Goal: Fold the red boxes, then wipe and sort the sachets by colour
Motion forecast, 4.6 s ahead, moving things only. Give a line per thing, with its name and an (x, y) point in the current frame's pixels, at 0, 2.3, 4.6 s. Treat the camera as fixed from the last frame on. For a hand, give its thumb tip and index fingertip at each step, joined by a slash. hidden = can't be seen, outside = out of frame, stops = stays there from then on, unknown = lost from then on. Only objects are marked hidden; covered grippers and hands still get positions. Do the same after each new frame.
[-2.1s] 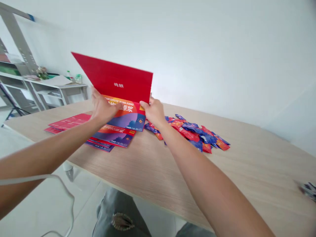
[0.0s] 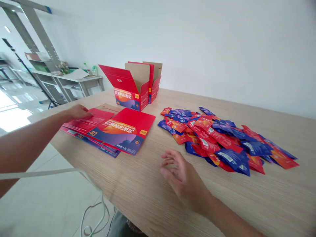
red cardboard box: (110, 126) hidden (205, 225)
left hand: (95, 114)/(90, 112) (161, 165)/(162, 140) outside/(207, 217)
right hand: (162, 166)/(163, 152) outside unknown

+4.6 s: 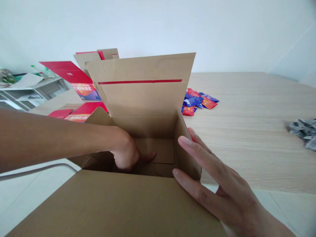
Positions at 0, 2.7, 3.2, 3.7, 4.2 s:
red cardboard box: (138, 151) hidden (57, 87) (22, 114) (44, 102)

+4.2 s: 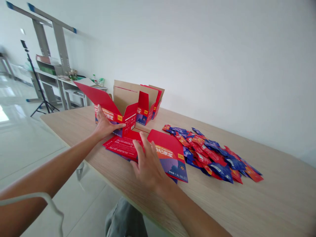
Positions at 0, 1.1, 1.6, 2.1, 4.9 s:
red cardboard box: (115, 112) (127, 104) (128, 105) (128, 103) (142, 101)
pile of red and blue sachets: (210, 153) (210, 153) (210, 153) (210, 153) (222, 162)
left hand: (127, 125)/(101, 106) (140, 118)/(125, 106) (135, 113)/(132, 106) (143, 114)/(136, 107) (202, 136)/(191, 135)
right hand: (134, 160)/(131, 140) (176, 179)/(181, 163) (174, 179)/(181, 165) (174, 181)/(180, 166) (200, 187)/(199, 173)

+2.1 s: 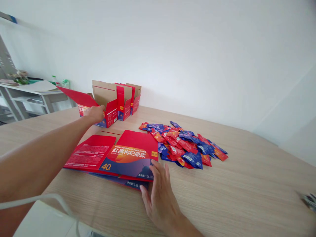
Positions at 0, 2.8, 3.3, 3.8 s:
red cardboard box: (98, 107) (115, 102) stops
red cardboard box: (116, 155) (116, 155) (116, 155) (125, 155)
pile of red and blue sachets: (183, 144) (195, 151) (200, 152) (200, 152)
left hand: (112, 116)/(104, 110) (177, 130)/(168, 130) (150, 138)/(145, 128) (122, 143)/(114, 132)
right hand: (145, 185)/(148, 167) (174, 183)/(171, 169) (182, 174)/(178, 167) (149, 155)/(154, 153)

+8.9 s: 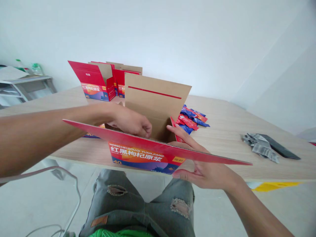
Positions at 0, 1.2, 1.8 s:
red cardboard box: (148, 135) (133, 83) (120, 88)
left hand: (147, 135)/(146, 141) (121, 106)/(90, 69) unknown
right hand: (172, 174)/(163, 144) (149, 106)/(167, 80) (133, 99)/(136, 86)

